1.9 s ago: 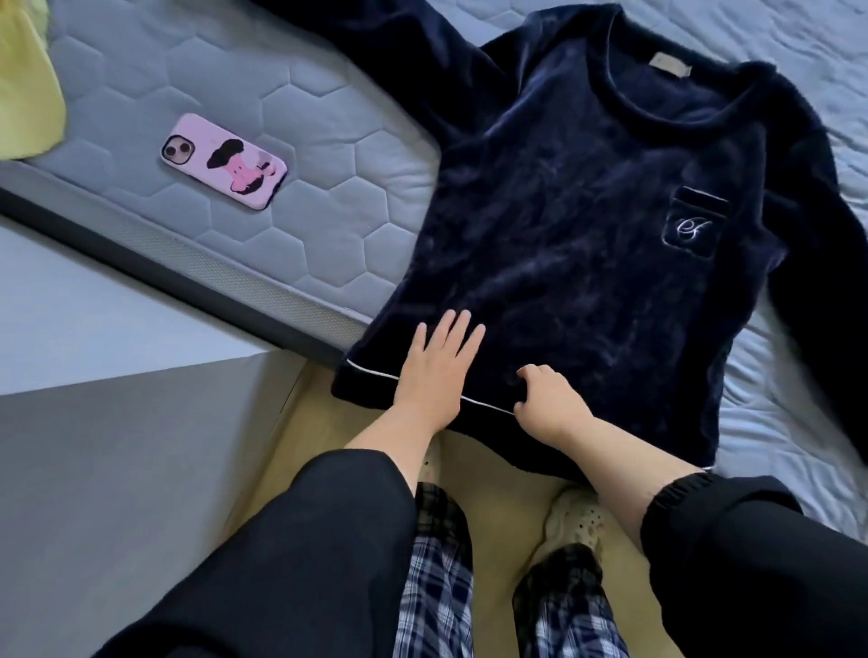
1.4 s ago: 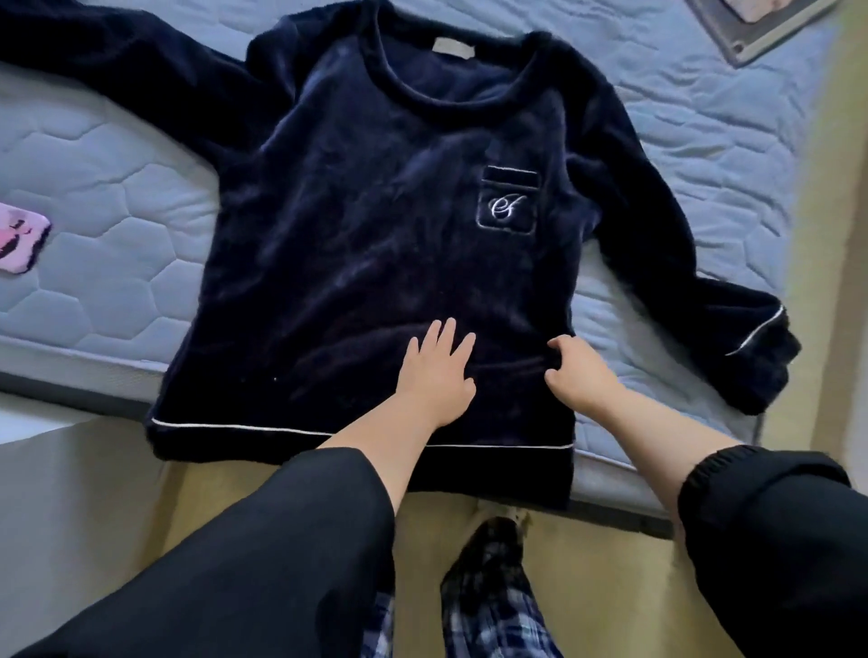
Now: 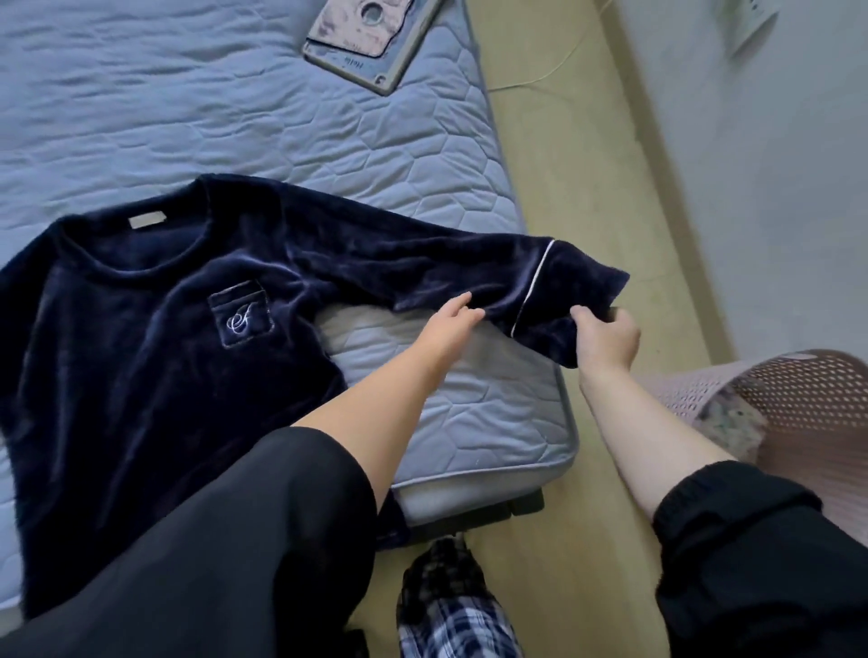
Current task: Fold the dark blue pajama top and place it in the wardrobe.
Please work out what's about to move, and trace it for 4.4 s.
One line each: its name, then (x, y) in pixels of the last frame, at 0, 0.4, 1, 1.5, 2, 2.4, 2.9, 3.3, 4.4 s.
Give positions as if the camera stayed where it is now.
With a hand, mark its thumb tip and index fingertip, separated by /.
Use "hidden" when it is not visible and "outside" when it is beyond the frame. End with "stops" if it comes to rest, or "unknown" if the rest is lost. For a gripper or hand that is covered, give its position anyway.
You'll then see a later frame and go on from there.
dark blue pajama top: (190, 373) (142, 392) (79, 430) (107, 419) (138, 411) (114, 421) (101, 435) (48, 458) (77, 448)
left hand: (481, 310)/(473, 292) (229, 259)/(309, 274) (20, 470)/(34, 443) (77, 549)/(80, 516) (106, 526)/(99, 483) (89, 516)/(97, 527) (85, 528)/(103, 516) (85, 535)/(89, 527) (48, 561)/(71, 539)
right hand: (578, 310)/(584, 312) (333, 352)/(301, 319) (117, 397)/(95, 412) (143, 517)/(152, 507) (189, 493)/(209, 472) (178, 523)/(190, 465) (147, 527)/(156, 529) (102, 529)/(112, 536) (153, 592)/(167, 564)

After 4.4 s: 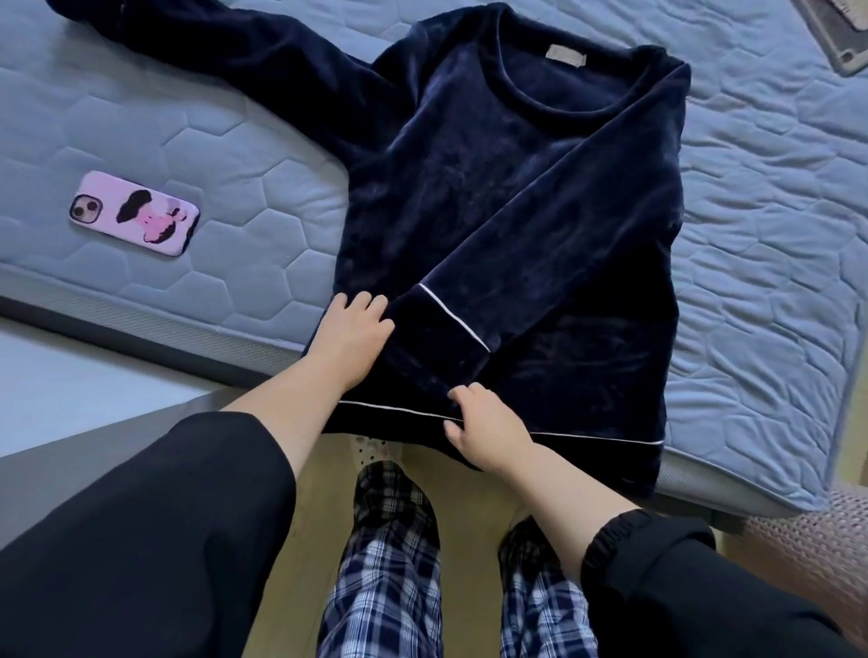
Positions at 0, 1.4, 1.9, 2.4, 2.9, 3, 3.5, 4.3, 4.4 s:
dark blue pajama top: (509, 251) (481, 310) (481, 310) (473, 249) (478, 280) (496, 271) (520, 289) (506, 322) (504, 317)
left hand: (366, 332)/(379, 323) (428, 316)/(413, 266) (380, 266)/(391, 252) (316, 88)/(326, 87) (431, 178)/(435, 174) (447, 234)/(443, 234) (478, 231)/(474, 233) (402, 330)/(397, 315) (385, 320)/(375, 302)
right hand: (448, 416)/(453, 398) (449, 269)/(467, 231) (427, 216)/(436, 179) (420, 216)/(430, 176) (499, 177)/(478, 175) (583, 185)/(550, 177) (593, 233)/(570, 224) (513, 256)/(506, 254) (511, 260)/(505, 261)

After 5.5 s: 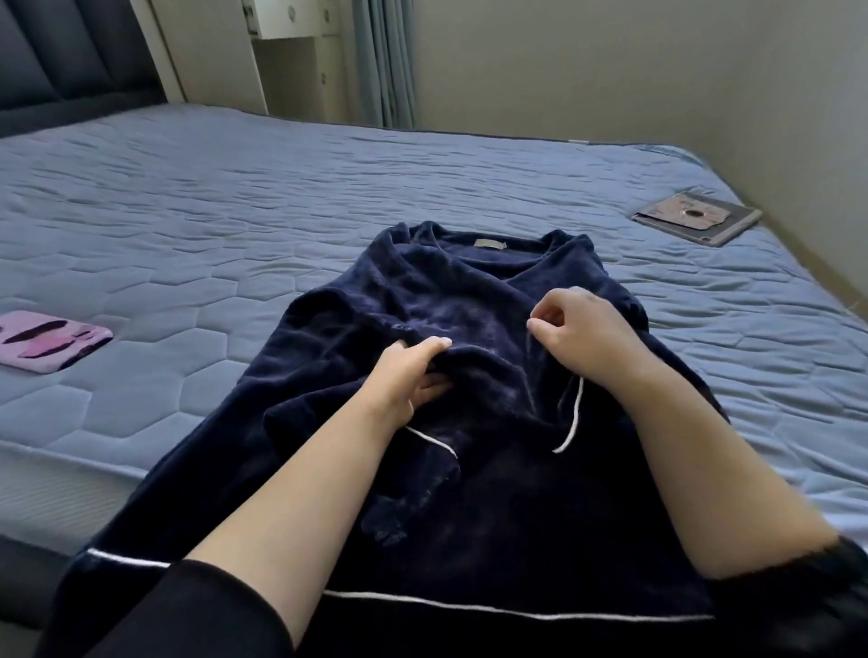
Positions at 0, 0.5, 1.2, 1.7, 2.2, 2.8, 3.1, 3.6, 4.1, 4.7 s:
dark blue pajama top: (475, 400) (480, 401) (482, 397) (487, 398) (473, 386) (473, 386) (473, 386) (473, 391) (471, 382) (448, 385)
left hand: (451, 339)/(448, 340) (467, 331)/(481, 336) (575, 447)/(582, 448) (491, 390)/(477, 342) (392, 343)/(365, 321) (449, 290)/(435, 264) (439, 309)/(429, 279) (441, 309)/(430, 277) (442, 311)/(430, 279) (379, 282)/(382, 202)
right hand: (522, 316)/(528, 320) (564, 335)/(593, 354) (649, 415)/(638, 398) (545, 367)/(540, 325) (509, 376)/(515, 341) (507, 342)/(510, 345) (496, 296)/(498, 301) (479, 255)/(492, 232) (486, 231)/(488, 222) (470, 303)/(459, 282)

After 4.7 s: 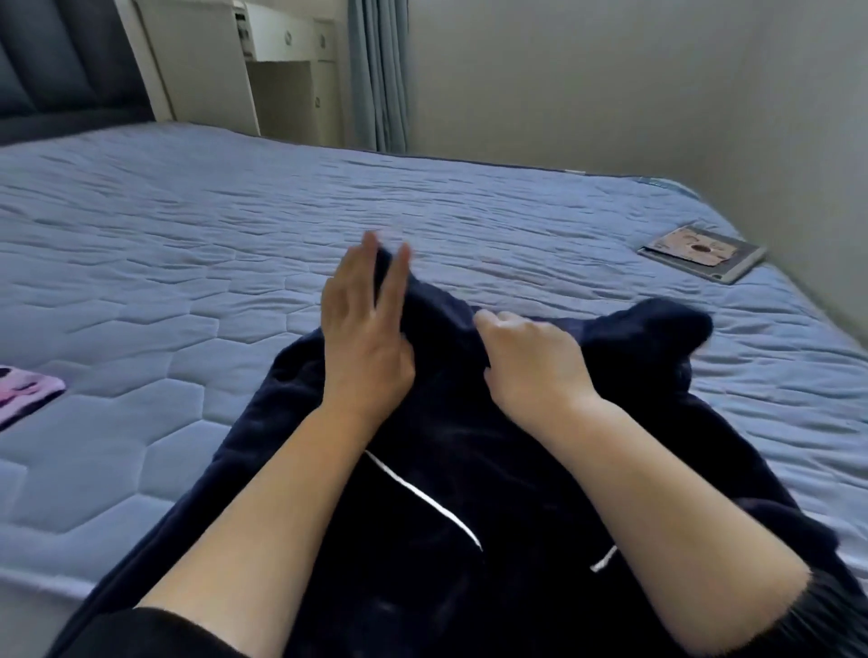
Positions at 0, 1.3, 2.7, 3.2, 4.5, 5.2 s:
dark blue pajama top: (468, 454) (499, 511) (494, 467) (515, 375) (500, 466) (499, 472)
left hand: (386, 330)/(395, 241) (349, 353)/(326, 344) (387, 350)/(416, 336) (371, 202)/(386, 184) (461, 410)/(446, 356) (525, 426)/(508, 365)
right hand: (492, 356)/(480, 332) (643, 371)/(636, 380) (594, 388)/(575, 367) (636, 232)/(625, 194) (523, 404)/(523, 366) (583, 394)/(581, 357)

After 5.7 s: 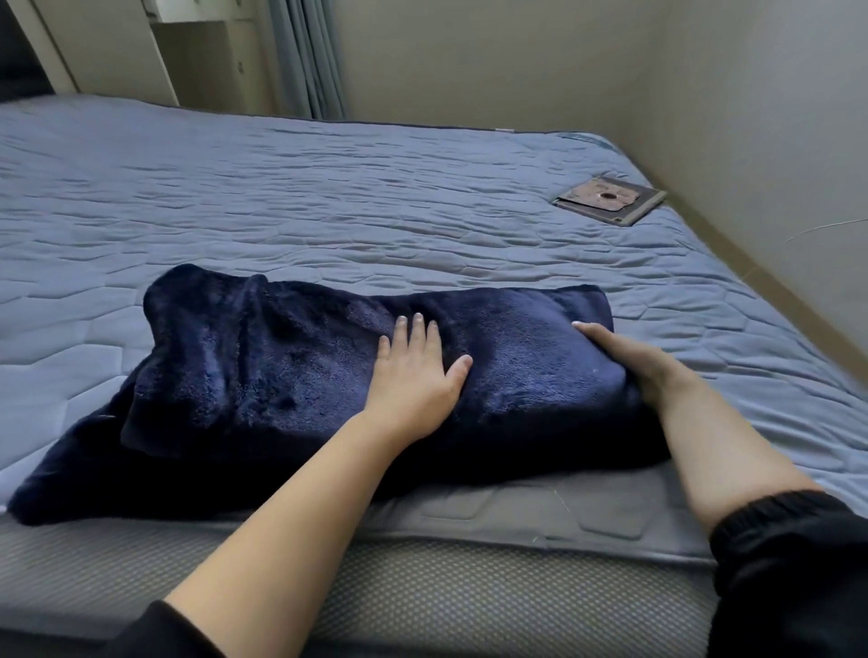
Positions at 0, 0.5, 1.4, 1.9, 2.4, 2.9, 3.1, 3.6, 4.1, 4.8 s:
dark blue pajama top: (393, 393) (360, 336) (254, 369) (260, 386) (282, 385) (275, 372) (254, 321) hidden hidden hidden
left hand: (461, 354)/(428, 316) (394, 319)/(412, 321) (149, 330)/(167, 311) (189, 332)/(211, 286) (215, 293)/(205, 275) (211, 326)/(222, 367) (165, 286)/(156, 297) unknown
right hand: (569, 327)/(562, 349) (484, 177)/(439, 203) (265, 294)/(238, 259) (223, 366)/(246, 299) (275, 300)/(280, 268) (336, 292)/(347, 332) (338, 230)/(345, 288) unknown

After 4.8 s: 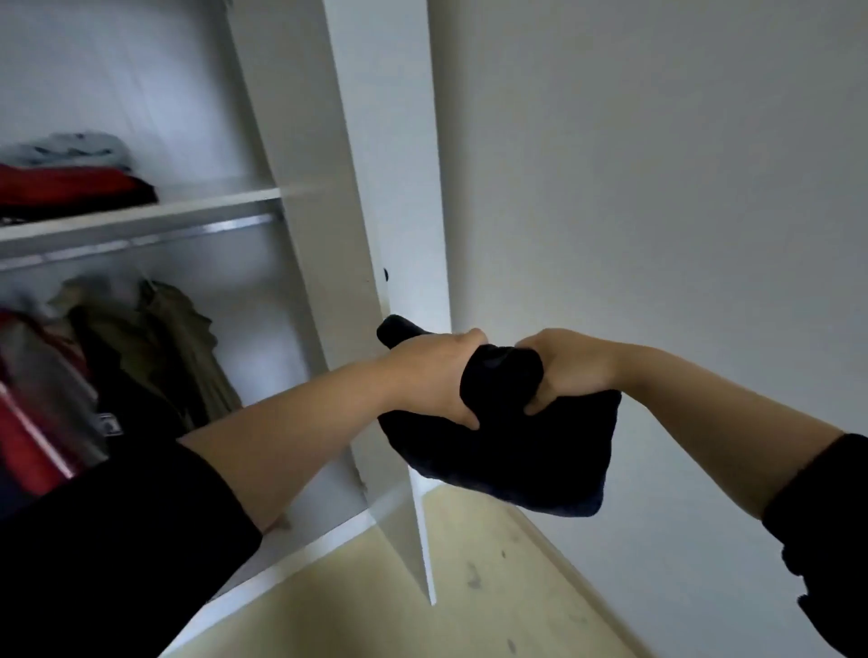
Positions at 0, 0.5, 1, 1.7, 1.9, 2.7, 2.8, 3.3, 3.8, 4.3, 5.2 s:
dark blue pajama top: (502, 434) (294, 439) (70, 256) (121, 88) (168, 121) (176, 158) (175, 157) (169, 157) (169, 157) (169, 157) hidden
white wardrobe door: (325, 258) (325, 258) (325, 258) (325, 258) (325, 258) (325, 258) (325, 258) (325, 258) (325, 258) (285, 229) (193, 270)
left hand: (484, 428)/(479, 363) (266, 408)/(250, 382) (46, 226)/(29, 183) (112, 101)/(106, 73) (166, 137)/(164, 114) (175, 159)/(160, 142) (175, 160)/(162, 142) (176, 166)/(163, 140) (232, 253)/(226, 222) (390, 327)/(355, 276) (169, 373)/(167, 375)
right hand: (524, 413)/(512, 386) (305, 386)/(297, 350) (93, 204)/(71, 170) (173, 105)/(155, 76) (198, 122)/(192, 106) (210, 165)/(204, 152) (209, 165)/(203, 151) (216, 159)/(217, 142) (279, 215)/(280, 185) (367, 253)/(361, 233) (156, 313)/(152, 318)

